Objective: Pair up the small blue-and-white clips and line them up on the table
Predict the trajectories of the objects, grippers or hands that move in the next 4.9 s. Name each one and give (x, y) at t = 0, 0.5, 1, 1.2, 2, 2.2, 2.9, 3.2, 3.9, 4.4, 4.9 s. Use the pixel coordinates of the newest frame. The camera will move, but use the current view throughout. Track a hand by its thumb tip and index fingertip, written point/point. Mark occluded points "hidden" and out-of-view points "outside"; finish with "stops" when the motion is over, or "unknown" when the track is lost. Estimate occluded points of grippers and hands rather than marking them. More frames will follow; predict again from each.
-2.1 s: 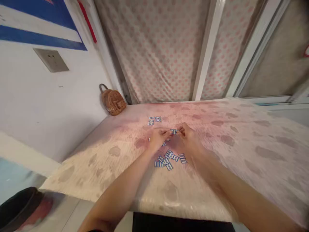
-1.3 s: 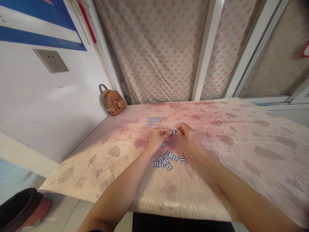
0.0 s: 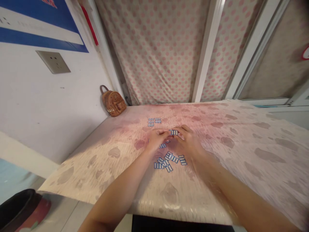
blue-and-white clip: (174, 132) (176, 132) (174, 132) (172, 132) (161, 123) (150, 117) (171, 129) (174, 131) (176, 132) stops
blue-and-white clip: (174, 159) (174, 159) (174, 159) (174, 159) hidden hidden (176, 131) stops
left hand: (173, 131)/(172, 134) (173, 131)/(174, 133) (174, 132)/(174, 133) (170, 131)/(169, 132) (158, 122)/(158, 124) (148, 117)/(148, 119) (169, 129)/(170, 129) (171, 130)/(173, 131) stops
right hand: (177, 135)/(171, 131) (179, 128)/(178, 133) (178, 132)/(178, 135) (176, 135)/(177, 138) (174, 159)/(173, 156) (174, 159)/(173, 156) (182, 131)/(177, 130) (181, 132)/(180, 133) (181, 132)/(179, 133) (178, 134)/(174, 129) (182, 125)/(178, 131)

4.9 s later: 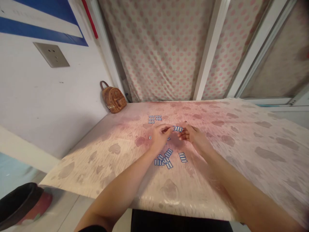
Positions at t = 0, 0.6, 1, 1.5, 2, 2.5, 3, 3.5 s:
blue-and-white clip: (178, 129) (178, 130) (177, 129) (166, 121) (167, 122) (173, 128) (176, 130) (176, 129)
blue-and-white clip: (178, 129) (178, 130) (177, 129) (166, 121) (167, 122) hidden hidden hidden
blue-and-white clip: (169, 153) (169, 153) (169, 153) (169, 153) (168, 153) (177, 130) stops
left hand: (174, 128)/(175, 128) (175, 127)/(176, 129) (175, 129)/(176, 129) (162, 121)/(163, 121) (164, 122)/(165, 123) (172, 128)/(173, 129) (176, 130)/(176, 130) (174, 128)/(173, 129)
right hand: (183, 122)/(178, 129) (179, 127)/(178, 129) (179, 129)/(179, 132) (172, 153)/(168, 151) (173, 149)/(170, 150) (181, 130)/(182, 131) (181, 130)/(182, 132) (179, 132)/(175, 126)

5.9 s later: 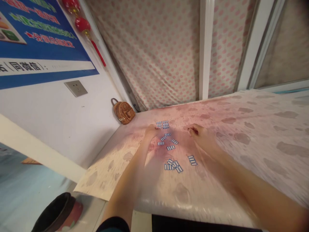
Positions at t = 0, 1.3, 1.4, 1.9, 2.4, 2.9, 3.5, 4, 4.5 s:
blue-and-white clip: (163, 139) (186, 130) (185, 130) (181, 131) (182, 133) (181, 135) (181, 136) (168, 129) (170, 130)
blue-and-white clip: (168, 135) (168, 134) (168, 134) (176, 132) (179, 134) (179, 135) (179, 136) hidden hidden
left hand: (162, 131)/(159, 134) (167, 136)/(165, 135) (167, 136)/(165, 135) (174, 133)/(174, 135) (178, 134)/(177, 136) (179, 135)/(178, 138) (179, 136)/(178, 138) (164, 130)/(165, 132) (165, 131)/(167, 133)
right hand: (191, 130)/(187, 131) (190, 131)/(190, 132) (189, 130)/(190, 132) (185, 132)/(187, 134) (184, 133)/(187, 135) (183, 135)/(186, 137) (183, 135)/(183, 138) (181, 145)/(176, 148) (180, 143)/(181, 143)

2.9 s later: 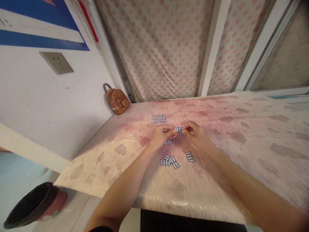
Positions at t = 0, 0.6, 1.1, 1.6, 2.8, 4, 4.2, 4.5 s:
blue-and-white clip: (179, 130) (178, 130) (165, 123) (167, 124) (176, 130) (174, 128) (171, 127) (169, 125)
blue-and-white clip: (172, 136) (172, 136) (172, 136) (173, 137) (178, 131) hidden hidden hidden
left hand: (179, 130)/(177, 133) (179, 130)/(177, 133) (162, 123)/(164, 125) (164, 125)/(165, 127) (176, 130)/(174, 133) (172, 128)/(171, 131) (168, 127)/(169, 129) (167, 126)/(167, 128)
right hand: (183, 130)/(185, 132) (182, 130)/(182, 133) (178, 140)/(173, 143) (177, 138)/(178, 138) (184, 130)/(181, 127) (185, 134)/(185, 136) (189, 152)/(190, 149) (193, 154)/(193, 151)

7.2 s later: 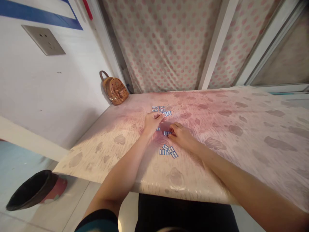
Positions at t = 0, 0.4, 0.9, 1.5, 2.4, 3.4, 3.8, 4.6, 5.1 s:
blue-and-white clip: (168, 113) (171, 117) (177, 122) (175, 119) (164, 113) (175, 121) (181, 119) (181, 119) (179, 121)
blue-and-white clip: (167, 133) (174, 125) (178, 122) (175, 119) hidden hidden hidden hidden hidden
blue-and-white clip: (174, 154) (174, 154) (174, 154) (174, 154) (177, 144) (176, 121) (181, 119) (181, 119) hidden
blue-and-white clip: (158, 129) (158, 129) (158, 129) (158, 129) (158, 129) (158, 129) (158, 129) (173, 121) (177, 121)
left hand: (165, 114)/(166, 116) (168, 118)/(169, 120) (178, 122)/(176, 124) (173, 120)/(173, 122) (161, 114)/(163, 115) (175, 121)/(173, 123) (154, 125)/(153, 124) (172, 122)/(167, 121) (177, 123)/(173, 123)
right hand: (170, 134)/(169, 133) (179, 124)/(176, 124) (182, 121)/(181, 120) (181, 122)/(182, 122) (177, 140)/(174, 140) (181, 121)/(180, 124) (185, 120)/(186, 123) (185, 119)/(187, 123) (182, 122)/(183, 125)

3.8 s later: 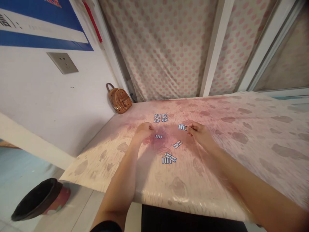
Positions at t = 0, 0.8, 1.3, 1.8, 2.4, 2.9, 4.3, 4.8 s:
blue-and-white clip: (182, 127) (183, 126) (180, 129) (179, 129) (179, 129) (181, 129) (157, 123) (157, 124)
blue-and-white clip: (158, 137) (174, 129) (178, 129) (179, 129) (179, 129) (181, 129) (157, 123) (157, 124)
left hand: (156, 132)/(155, 132) (173, 130)/(168, 129) (178, 130)/(174, 131) (178, 130)/(174, 131) (178, 130)/(176, 129) (177, 129)/(176, 130) (156, 124)/(153, 124) (157, 124)/(153, 124)
right hand: (186, 128)/(188, 131) (187, 126)/(188, 130) (184, 129)/(185, 132) (183, 129)/(185, 133) (183, 126)/(184, 133) (180, 133)/(179, 125) (184, 132)/(180, 127) (183, 132)/(180, 128)

